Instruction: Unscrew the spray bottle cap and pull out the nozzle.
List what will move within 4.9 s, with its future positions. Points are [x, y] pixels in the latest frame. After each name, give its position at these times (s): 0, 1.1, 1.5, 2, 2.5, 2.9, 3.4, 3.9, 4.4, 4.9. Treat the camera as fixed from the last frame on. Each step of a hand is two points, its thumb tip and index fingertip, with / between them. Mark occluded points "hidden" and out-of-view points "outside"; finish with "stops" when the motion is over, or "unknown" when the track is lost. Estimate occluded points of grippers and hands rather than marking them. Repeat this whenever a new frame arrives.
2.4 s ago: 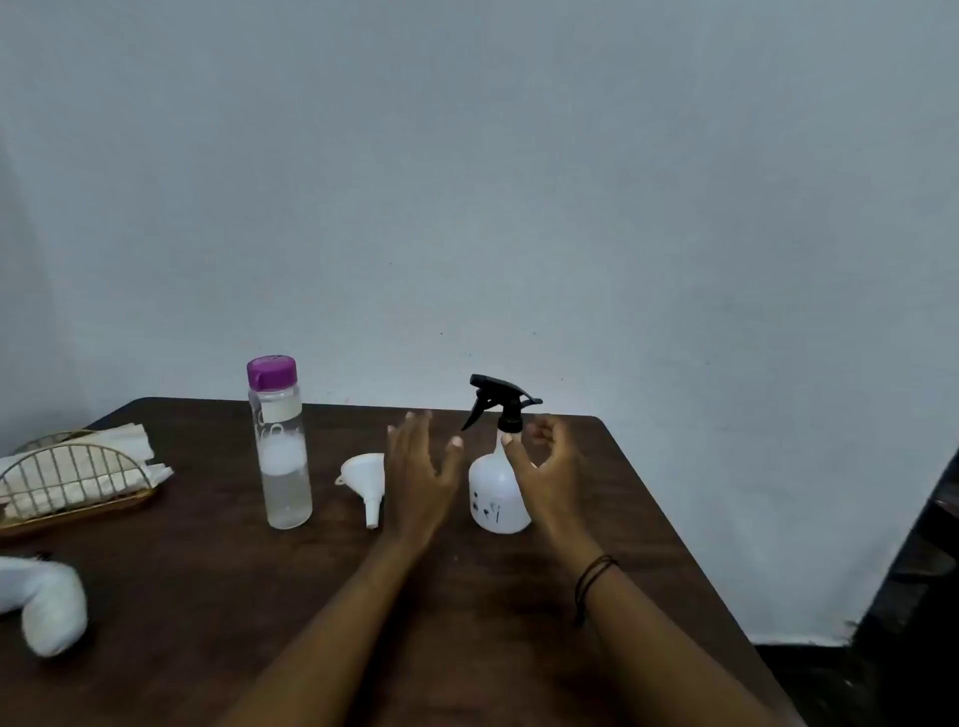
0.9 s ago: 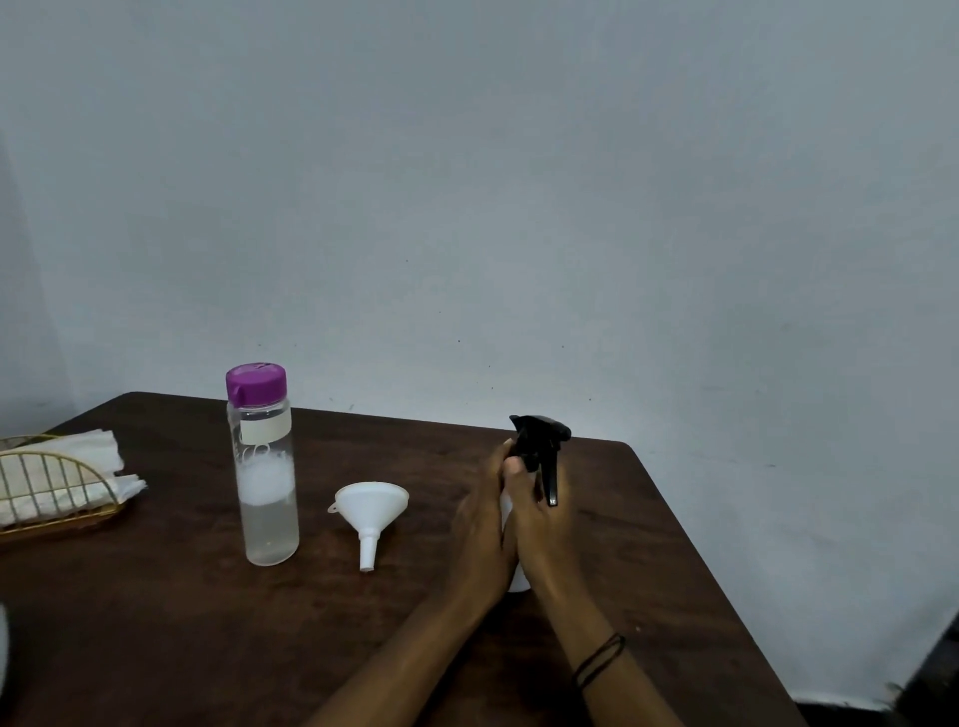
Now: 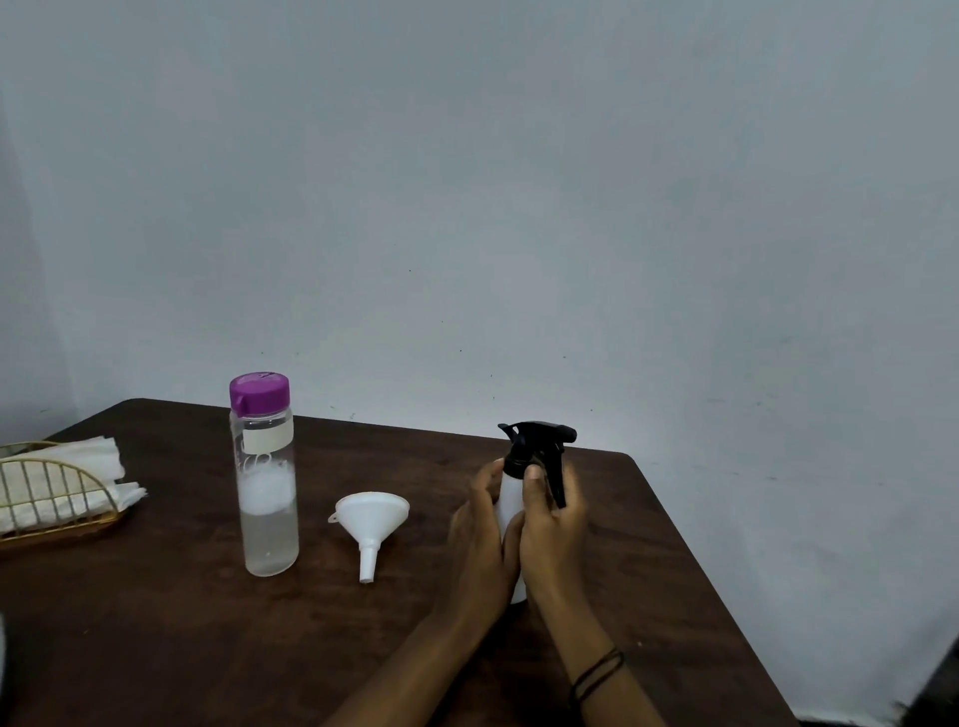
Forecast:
black spray nozzle with tube: [536, 442] [532, 436] [537, 438] [537, 438] [534, 435] [529, 430] [529, 424] [569, 400] [647, 370] [769, 332]
left hand: [532, 508]/[507, 456] [530, 506]/[504, 465] [525, 508]/[502, 465] [524, 505]/[498, 465] [525, 507]/[500, 461] [521, 501]/[499, 463] [520, 518]/[498, 464] [530, 522]/[507, 467] [539, 526]/[516, 477] [542, 526]/[512, 476]
right hand: [530, 467]/[522, 453] [517, 469]/[521, 444] [509, 465]/[514, 452] [508, 464]/[515, 449] [511, 465]/[519, 444] [501, 464]/[516, 444] [496, 462]/[508, 444] [548, 432]/[557, 405] [611, 391]/[610, 380] [715, 346]/[707, 335]

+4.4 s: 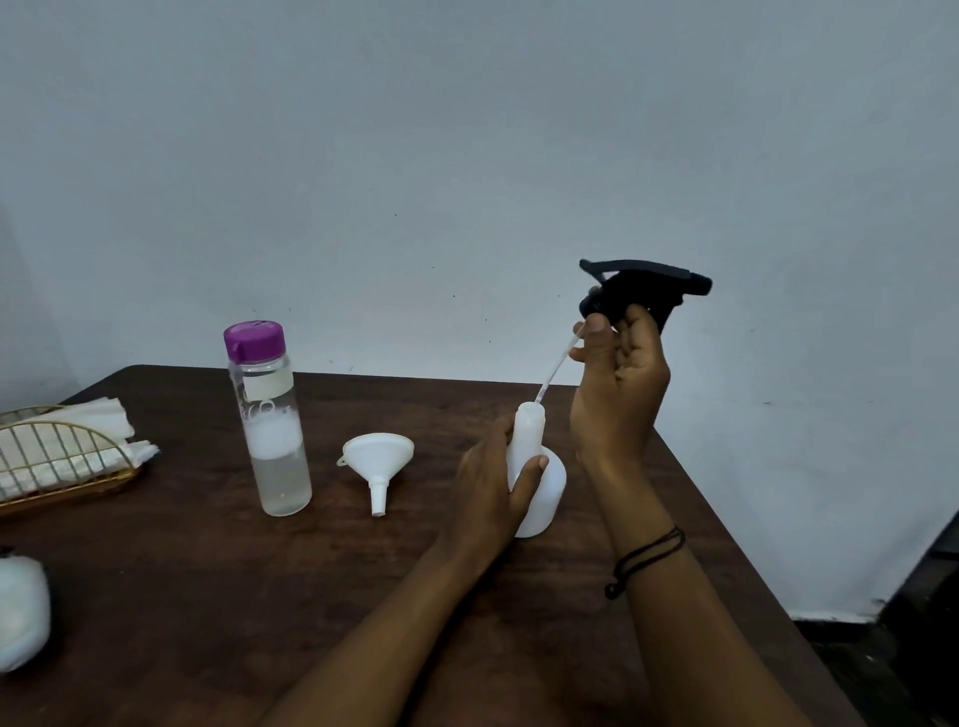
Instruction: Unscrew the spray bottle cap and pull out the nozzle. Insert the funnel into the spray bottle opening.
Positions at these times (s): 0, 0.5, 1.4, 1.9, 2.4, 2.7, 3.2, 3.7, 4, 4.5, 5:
black spray nozzle with tube: [637, 289] [758, 239] [579, 450] [583, 463] stops
white plastic funnel: [378, 460] [378, 460] [378, 460] [378, 460] [378, 460] [377, 455] [387, 452] [408, 404] [479, 352] [529, 349] [530, 346]
left hand: [538, 454]/[514, 410] [541, 453]/[510, 410] [528, 458]/[508, 442] [500, 430]/[489, 409] [366, 441]/[354, 414] [354, 464]/[331, 425] [341, 453]/[351, 441] [351, 393]/[369, 407] [423, 339]/[424, 361] [484, 333]/[489, 354] [482, 325]/[487, 350]
right hand: [602, 315]/[601, 305] [705, 261]/[697, 252] [570, 466]/[593, 471] [571, 377]/[575, 396] [399, 436]/[404, 420] [372, 465]/[405, 440] [369, 467]/[422, 414] [404, 432]/[444, 362] [467, 385]/[525, 305] [537, 384]/[579, 322] [533, 381]/[577, 321]

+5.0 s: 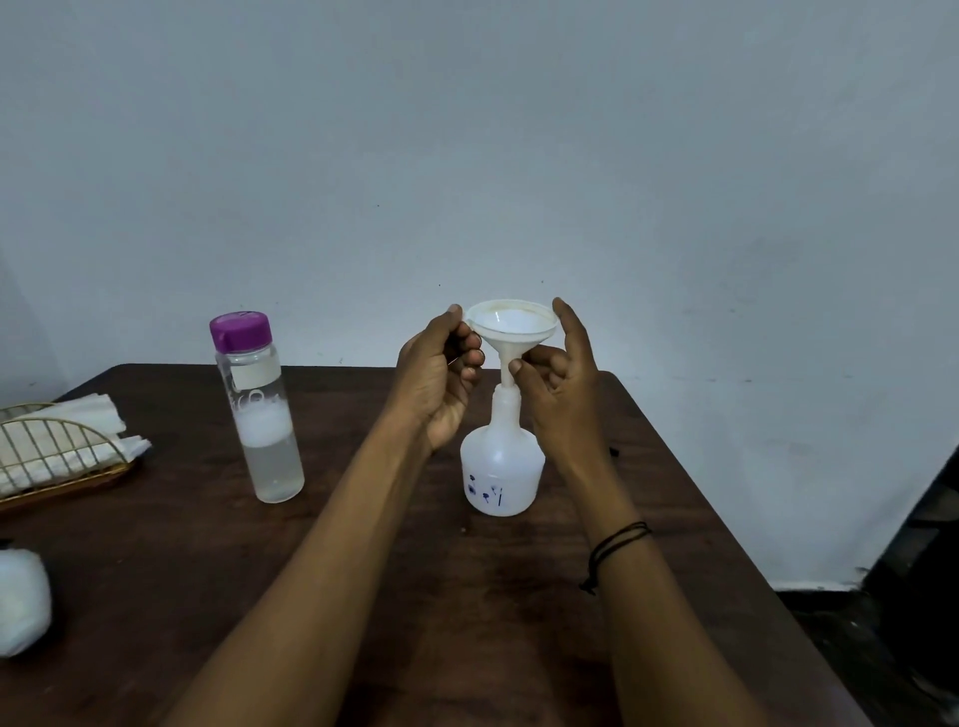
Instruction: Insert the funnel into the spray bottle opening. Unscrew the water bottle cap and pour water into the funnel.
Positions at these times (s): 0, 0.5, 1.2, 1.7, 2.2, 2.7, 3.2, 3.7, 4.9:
white plastic funnel: [511, 328] [510, 356] stops
clear water bottle: [264, 426] [264, 426] [264, 426] [264, 426] [268, 423] [281, 432] [319, 439] [324, 441] [333, 439]
purple bottle cap: [240, 331] [240, 331] [240, 331] [240, 331] [240, 331] [262, 336] [305, 341] [312, 342] [317, 339]
left hand: [463, 309]/[468, 332] [467, 339]/[473, 368] [422, 333]/[447, 381] [279, 341]/[280, 326] [242, 369]/[202, 331] [277, 370]/[255, 333] [318, 378]/[284, 337] [321, 384]/[285, 339] [335, 400]/[275, 337]
right hand: [515, 362]/[556, 303] [512, 392]/[547, 332] [555, 359]/[585, 320] [353, 372]/[378, 309] [265, 368]/[269, 315] [224, 355]/[275, 308] [296, 352]/[313, 314] [278, 339]/[321, 310] [300, 342]/[315, 300]

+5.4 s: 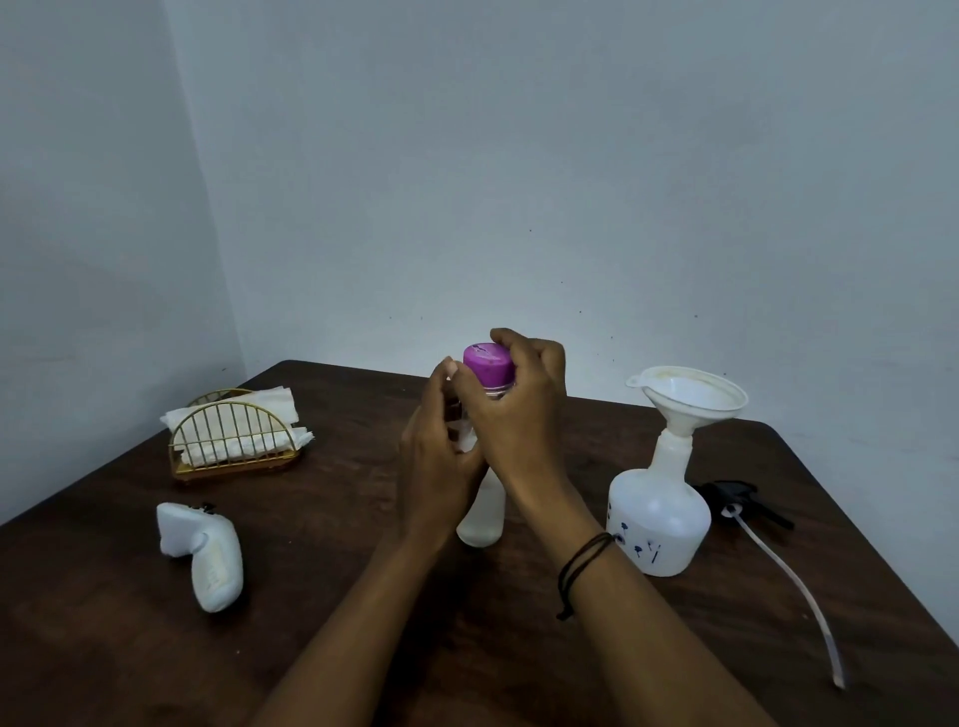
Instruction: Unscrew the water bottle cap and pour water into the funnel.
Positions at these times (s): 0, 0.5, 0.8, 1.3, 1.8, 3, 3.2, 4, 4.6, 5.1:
purple bottle cap: [489, 363] [495, 362] [491, 359] [491, 360] [489, 361] [492, 360] [502, 352] [545, 395] [516, 467] [517, 485]
left hand: [495, 421]/[453, 356] [507, 423]/[459, 356] [498, 420]/[457, 355] [500, 421]/[456, 356] [500, 420]/[458, 358] [499, 424]/[461, 361] [503, 420]/[461, 359] [509, 409]/[475, 369] [509, 410]/[473, 370] [480, 394]/[477, 370]
right hand: [454, 363]/[495, 324] [472, 360]/[510, 311] [465, 366]/[508, 313] [474, 361]/[509, 312] [459, 358]/[503, 315] [456, 364]/[503, 325] [492, 358]/[512, 318] [516, 391]/[525, 393] [493, 475]/[500, 471] [496, 373]/[475, 385]

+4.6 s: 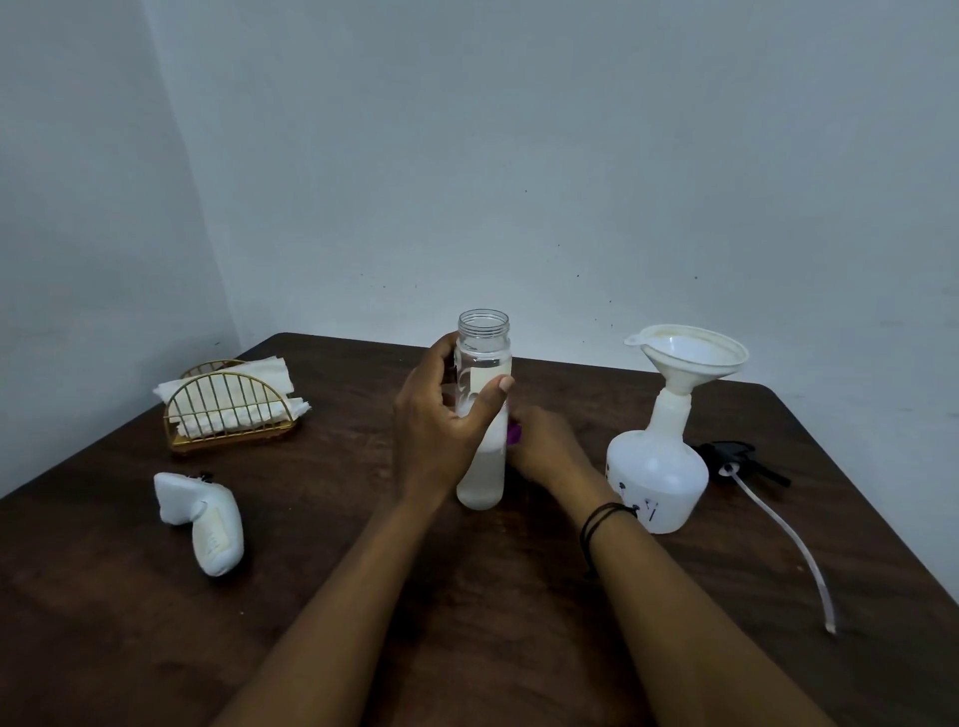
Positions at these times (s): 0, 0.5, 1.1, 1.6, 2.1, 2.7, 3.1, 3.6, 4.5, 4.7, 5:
clear water bottle: [482, 412] [482, 412] [507, 419] [703, 416] [878, 400] [863, 386] [876, 385] [853, 362] [843, 353] [843, 352] [840, 343]
left hand: [504, 371]/[468, 332] [474, 356]/[472, 333] [487, 356]/[500, 330] [608, 337]/[608, 359] [624, 308]/[622, 363] [634, 333]/[633, 362] stops
right hand: [491, 440]/[498, 437] [491, 334]/[470, 347] [492, 401]/[509, 338] [666, 381]/[715, 305] [814, 381]/[829, 322] [810, 390]/[815, 338] [816, 387]/[805, 332] [821, 380]/[806, 324] [827, 377]/[814, 324] [826, 373]/[810, 321] [835, 363]/[817, 315]

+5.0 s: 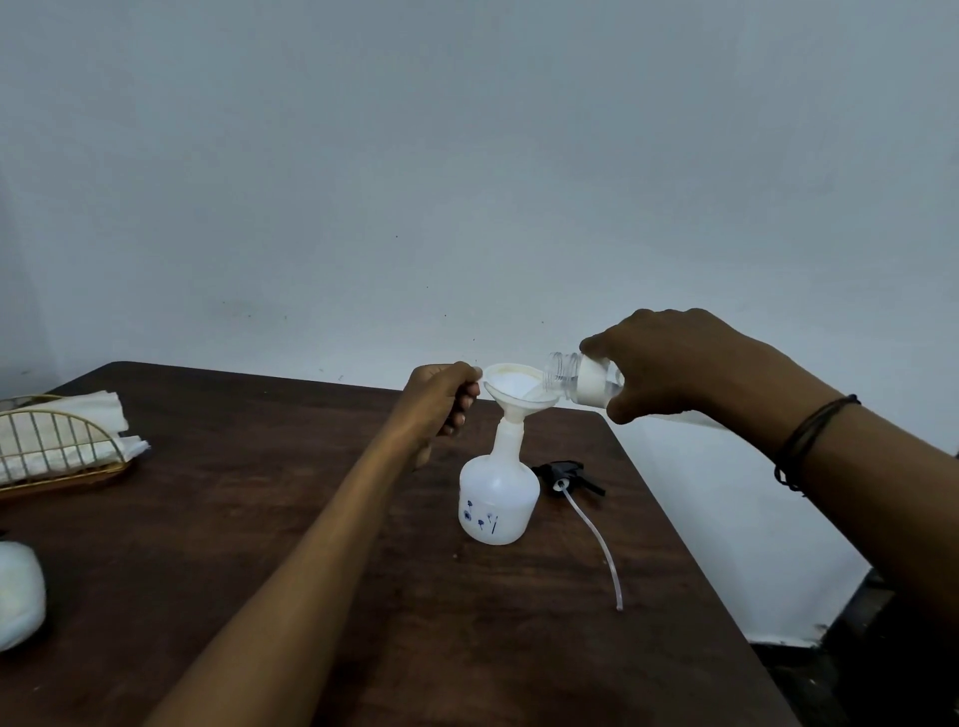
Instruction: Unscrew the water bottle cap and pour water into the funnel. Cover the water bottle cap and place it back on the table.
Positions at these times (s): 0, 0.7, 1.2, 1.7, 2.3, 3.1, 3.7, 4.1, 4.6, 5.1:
clear water bottle: [613, 384] [663, 359] [628, 301] [612, 282] [599, 376] [403, 445] [399, 457] [390, 457] [387, 466] [387, 468]
purple bottle cap: [361, 468] [361, 468] [361, 468] [361, 468] [361, 468] [361, 468] [360, 450] [343, 360] [384, 386] [389, 385]
left hand: [476, 371]/[473, 393] [476, 371]/[471, 394] [476, 372]/[469, 395] [473, 370]/[469, 399] [461, 354]/[466, 403] [390, 458]/[368, 426] [389, 454]/[373, 430] [358, 362]/[338, 345] [407, 393]/[401, 354] [378, 364]/[391, 343]
right hand: [610, 399]/[600, 363] [605, 378]/[575, 346] [603, 333]/[562, 337] [581, 324]/[556, 328] [578, 401]/[606, 333] [382, 434]/[438, 384] [374, 450]/[434, 397] [369, 448]/[414, 393] [375, 447]/[410, 394] [373, 446]/[403, 399]

